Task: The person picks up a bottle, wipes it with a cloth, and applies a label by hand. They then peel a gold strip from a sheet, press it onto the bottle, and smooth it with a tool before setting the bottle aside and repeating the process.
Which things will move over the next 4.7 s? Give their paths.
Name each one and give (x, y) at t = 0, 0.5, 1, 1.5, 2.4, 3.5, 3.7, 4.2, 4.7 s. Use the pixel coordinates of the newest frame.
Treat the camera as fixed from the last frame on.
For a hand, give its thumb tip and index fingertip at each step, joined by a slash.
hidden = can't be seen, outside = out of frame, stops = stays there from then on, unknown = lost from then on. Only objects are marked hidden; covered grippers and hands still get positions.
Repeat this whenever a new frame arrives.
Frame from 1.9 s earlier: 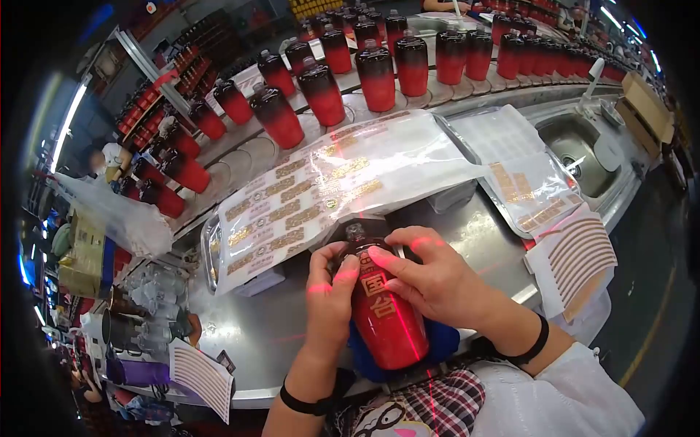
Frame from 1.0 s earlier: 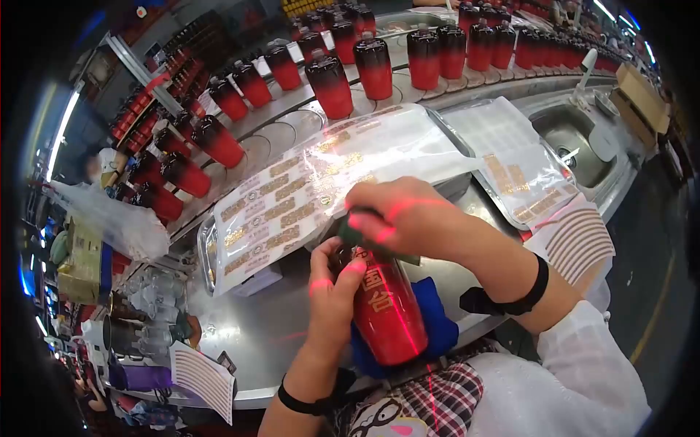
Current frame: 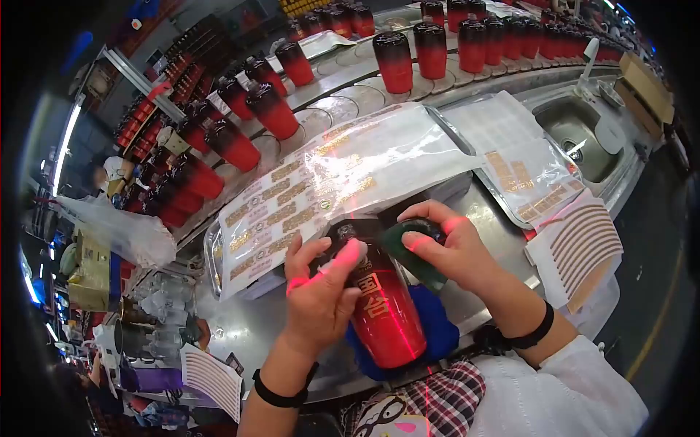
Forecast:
dark green scraper: (411, 251) (398, 249) (393, 272) (403, 269) (404, 289) (392, 281) (416, 258) (415, 282) (446, 221)
left hand: (361, 284)/(357, 245) (361, 315)/(351, 278) (366, 317)/(356, 283) (357, 306)/(347, 276) (382, 332)/(367, 298) (375, 347)/(357, 312) (377, 346)/(368, 309) (370, 292)/(369, 255) (350, 310)/(325, 271)
right hand: (407, 239)/(402, 221) (387, 249)/(388, 229) (387, 262)/(387, 251) (399, 256)/(399, 249) (398, 272)/(399, 267) (386, 269)/(387, 256) (407, 242)/(409, 239) (405, 271)/(409, 262) (458, 236)/(438, 216)

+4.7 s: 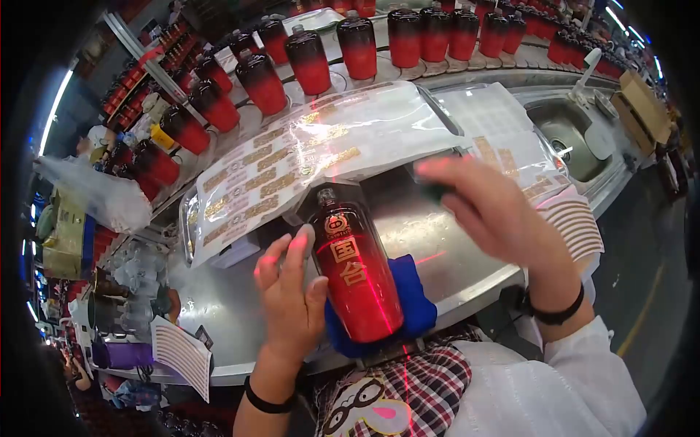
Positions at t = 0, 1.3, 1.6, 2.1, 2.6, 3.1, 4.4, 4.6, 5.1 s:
dark green scraper: (433, 186) hidden hidden hidden hidden hidden hidden hidden (436, 265)
left hand: (326, 275)/(302, 233) (323, 297)/(309, 268) (321, 296)/(309, 268) (330, 327)/(317, 279) (349, 318)/(314, 273) (360, 322)/(315, 269) (352, 323)/(316, 267) (351, 325)/(315, 267) (357, 320)/(314, 266)
right hand: (444, 204)/(426, 179) (445, 93)/(449, 93) (480, 116)/(486, 115) (388, 320)/(397, 311) (389, 314)/(399, 305) (389, 314)/(398, 304) (389, 316)/(403, 296) (388, 317)/(402, 296) (416, 283)/(417, 253)

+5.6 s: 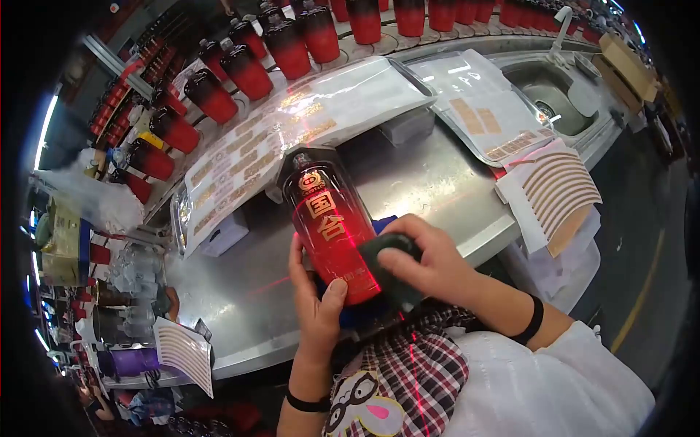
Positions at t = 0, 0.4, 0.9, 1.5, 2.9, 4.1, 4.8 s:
dark green scraper: (392, 269) (378, 301) (436, 160) hidden hidden hidden hidden
gold strip label with round emblem: hidden hidden hidden hidden (467, 93) (445, 47) (448, 58)
left hand: (342, 279)/(297, 232) (346, 312)/(296, 270) (347, 318)/(326, 290) (322, 300)/(298, 270) (373, 317)/(372, 290) (360, 311)/(347, 276) (315, 310)/(301, 271)
right hand: (392, 249)/(396, 229) (379, 306)/(371, 290) (439, 161)/(409, 143) (352, 61)/(369, 57) (491, 102)/(497, 103) (458, 22)/(464, 31) (448, 49)/(456, 48)

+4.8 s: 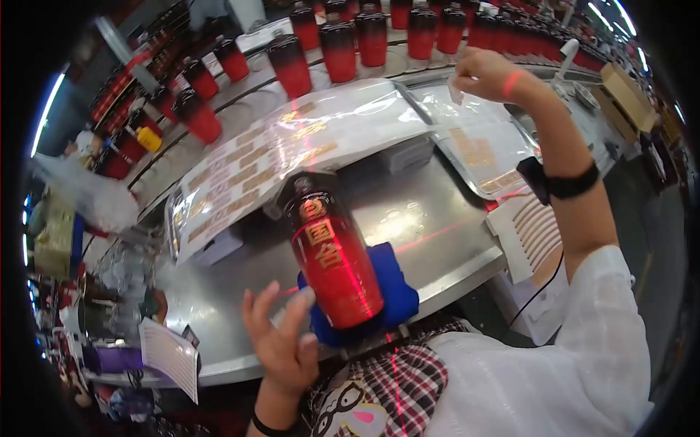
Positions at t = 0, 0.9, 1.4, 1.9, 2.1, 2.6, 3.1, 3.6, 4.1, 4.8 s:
gold strip label with round emblem: (455, 92) (335, 285) (346, 277) (347, 276) (347, 276) (345, 277) stops
left hand: (312, 333)/(300, 295) (308, 296)/(306, 302) (316, 286)/(309, 293) (318, 285)/(308, 292) (316, 284)/(309, 293) (316, 285)/(308, 292) (317, 283)/(308, 292) (317, 283)/(309, 293) (317, 283)/(302, 281) (349, 324)/(289, 274)
right hand: (456, 83)/(465, 82) (387, 268)/(398, 267) (393, 261)/(400, 259) (392, 262)/(398, 260) (390, 262)/(396, 259) (388, 262)/(396, 261) (386, 264)/(389, 259) (385, 264)/(388, 259) (390, 245)/(390, 229) (367, 311)/(346, 265)

